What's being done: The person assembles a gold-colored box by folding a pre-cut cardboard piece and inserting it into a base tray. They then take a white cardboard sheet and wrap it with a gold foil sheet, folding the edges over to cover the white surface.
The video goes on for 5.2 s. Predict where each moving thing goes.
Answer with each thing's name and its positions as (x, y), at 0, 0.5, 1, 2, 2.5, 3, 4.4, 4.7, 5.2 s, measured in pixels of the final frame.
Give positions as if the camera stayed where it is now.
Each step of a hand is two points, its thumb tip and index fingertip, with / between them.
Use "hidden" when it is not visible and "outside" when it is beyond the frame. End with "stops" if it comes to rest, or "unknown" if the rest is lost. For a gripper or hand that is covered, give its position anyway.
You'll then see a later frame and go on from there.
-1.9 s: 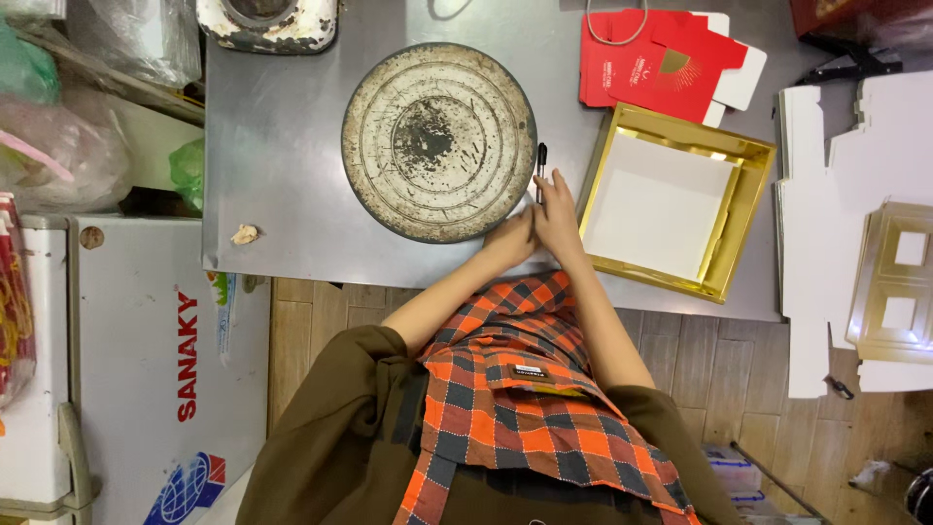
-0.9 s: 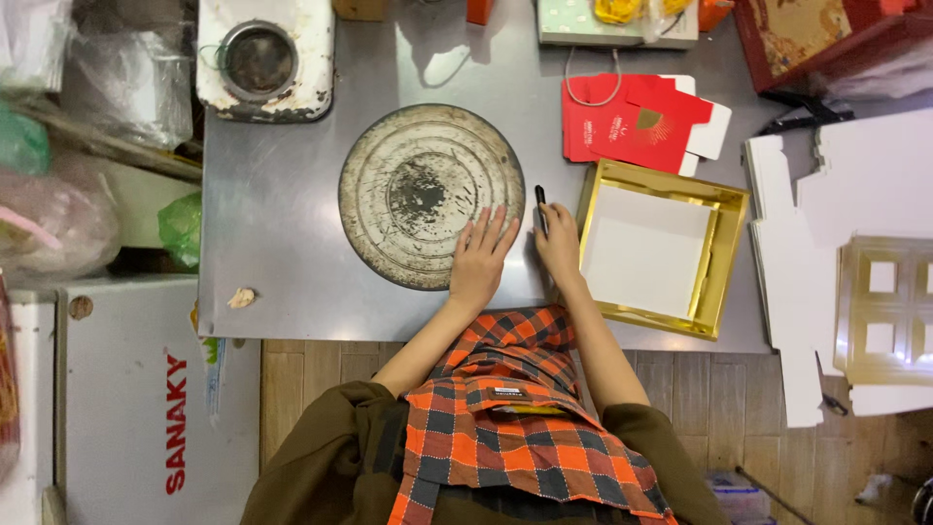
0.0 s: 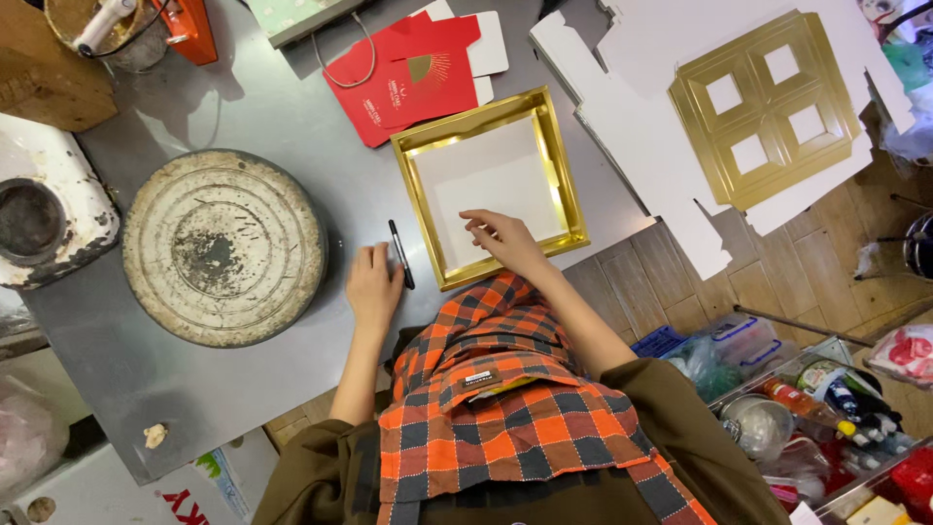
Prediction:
black marker pen: (401, 254) (410, 218) (552, 153) (530, 156) stops
gold four-window cardboard insert: (765, 109) (765, 109) (732, 119) (814, 96) (660, 140) (612, 115) (710, 88) (625, 172) (569, 204)
left hand: (398, 269)/(384, 248) (434, 228)/(383, 201) (617, 195)/(595, 156) (728, 67)/(717, 42) (599, 156)/(594, 157) (593, 179)/(581, 158) (637, 144)/(605, 85) (659, 139)/(660, 16) (633, 177)/(689, 77)
right hand: (473, 230)/(462, 213) (609, 177)/(606, 156) (761, 200)/(770, 199) (815, 191)/(840, 175) (740, 175)/(742, 150) (717, 163)/(707, 146) (862, 138)/(884, 130) (770, 219)/(764, 172) (645, 144)/(674, 99)

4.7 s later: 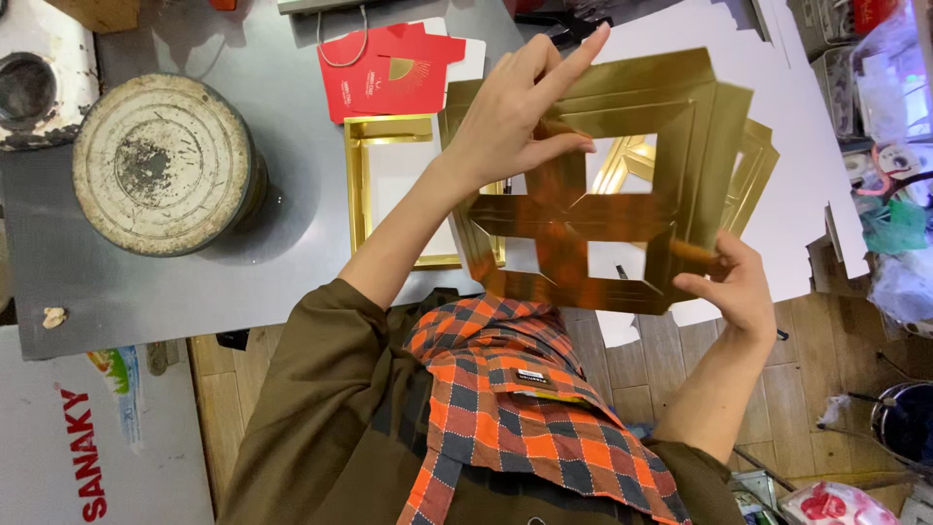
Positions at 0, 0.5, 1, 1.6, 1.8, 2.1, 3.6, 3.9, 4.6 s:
gold four-window cardboard insert: (583, 197) (506, 197) (447, 184) (449, 202) (442, 201) (440, 212) (426, 211) (440, 203) (437, 202)
left hand: (592, 153)/(600, 33) (560, 180)/(600, 85) (522, 151)/(553, 107) (427, 167)/(428, 100) (412, 184)/(410, 116) (422, 160)/(418, 146) (394, 142)/(382, 134) (373, 141)/(359, 130) (365, 142)/(363, 125)
right hand: (685, 269)/(695, 229) (581, 156)/(615, 124) (532, 173)/(553, 138) (538, 112)/(545, 104) (520, 127)/(528, 108) (471, 175)/(468, 127) (481, 144)/(489, 139) (503, 132)/(502, 130) (498, 132)/(495, 127)

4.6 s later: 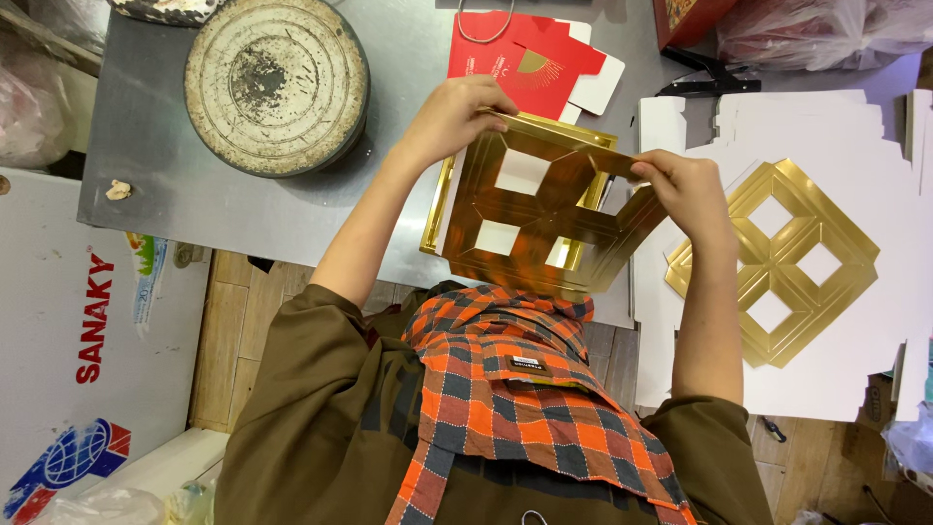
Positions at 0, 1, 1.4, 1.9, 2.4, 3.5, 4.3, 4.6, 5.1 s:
gold four-window cardboard insert: (545, 209) (538, 208) (553, 216) (569, 214) (572, 196) (545, 254) (574, 242) (618, 189) (581, 210)
left hand: (503, 125)/(510, 109) (624, 127)/(622, 103) (606, 149)/(605, 114) (574, 138)/(565, 123) (557, 123)/(532, 122) (646, 190)/(637, 155) (588, 179)/(563, 165) (575, 120)/(561, 31) (641, 170)/(701, 111)
right hand: (634, 164)/(631, 157) (627, 142)/(666, 106) (697, 136)/(688, 147) (711, 142)/(703, 153) (716, 135)/(716, 146) (661, 174)/(657, 169) (720, 194)/(709, 194) (793, 202)/(775, 196) (670, 167)/(674, 158)

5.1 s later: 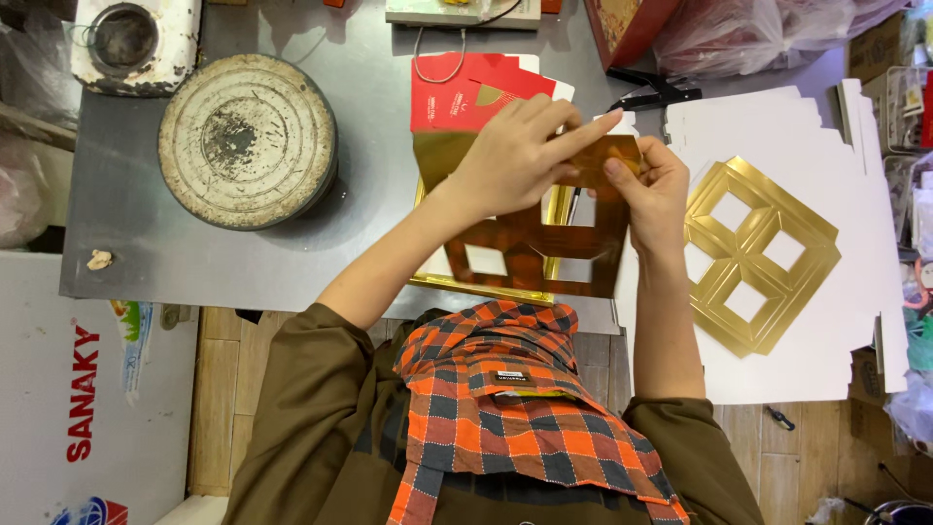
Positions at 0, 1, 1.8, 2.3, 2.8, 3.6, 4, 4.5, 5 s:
gold four-window cardboard insert: (532, 216) (516, 239) (533, 241) (534, 224) (521, 243) (510, 245) (512, 246) (509, 239) (476, 202)
left hand: (576, 171)/(612, 109) (549, 191)/(559, 150) (513, 183)/(510, 158) (499, 164)/(509, 122) (489, 194)/(493, 167) (487, 165)/(486, 166) (504, 174)/(512, 161) (500, 142)/(508, 127) (461, 108)/(456, 100)
right hand: (609, 164)/(613, 155) (621, 176)/(625, 179) (636, 170)/(638, 173) (663, 157)/(655, 167) (577, 215)/(595, 180) (568, 182)/(571, 174) (560, 190)/(563, 155) (558, 170)/(549, 149) (551, 178)/(553, 159)

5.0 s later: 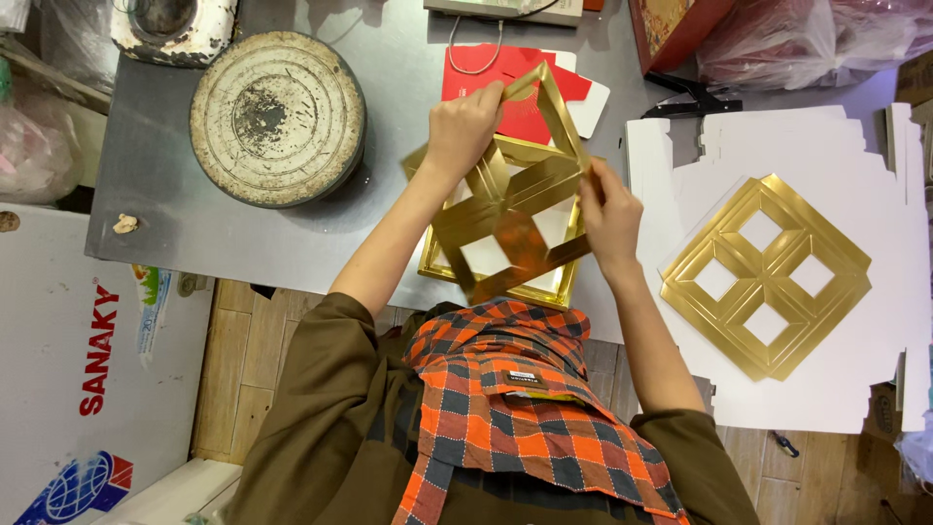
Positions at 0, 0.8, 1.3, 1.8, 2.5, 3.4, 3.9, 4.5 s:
gold four-window cardboard insert: (503, 197) (498, 211) (496, 146) (506, 156) (507, 222) (501, 230) (501, 232) (489, 179)
left hand: (498, 99)/(494, 90) (569, 156)/(580, 122) (545, 151)/(545, 102) (546, 165)/(544, 165) (545, 153)/(542, 140) (537, 166)/(538, 163) (536, 190)/(541, 144) (548, 171)/(515, 119)
right hand: (583, 180)/(587, 160) (590, 168)/(588, 121) (595, 175)/(601, 145) (585, 165)/(619, 121) (584, 177)/(580, 179) (566, 187)/(615, 146) (573, 184)/(577, 177) (603, 156)/(604, 154)

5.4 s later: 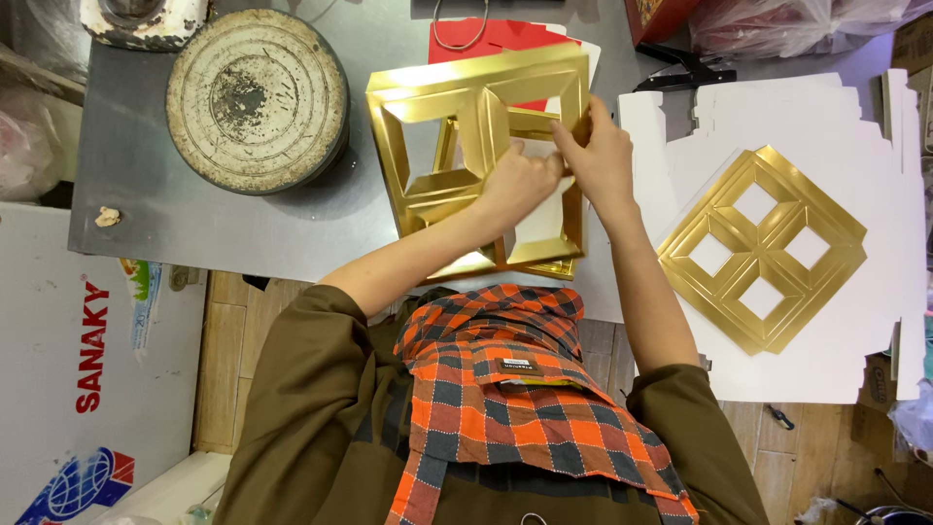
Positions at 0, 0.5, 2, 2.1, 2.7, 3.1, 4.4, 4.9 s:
gold four-window cardboard insert: (484, 163) (499, 198) (475, 132) (487, 142) (511, 173) (507, 171) (496, 175) (499, 168)
left hand: (544, 170)/(543, 167) (563, 170)/(563, 125) (504, 135)/(500, 98) (517, 152)/(513, 122) (535, 203)/(540, 179) (531, 200)/(545, 160) (534, 171)/(534, 166) (533, 192)/(536, 188)
right hand: (558, 128)/(578, 105) (584, 145)/(579, 147) (579, 175)/(633, 125) (573, 181)/(626, 118) (562, 192)/(577, 141) (559, 188)/(573, 143) (546, 189)/(556, 168) (572, 166)/(641, 105)

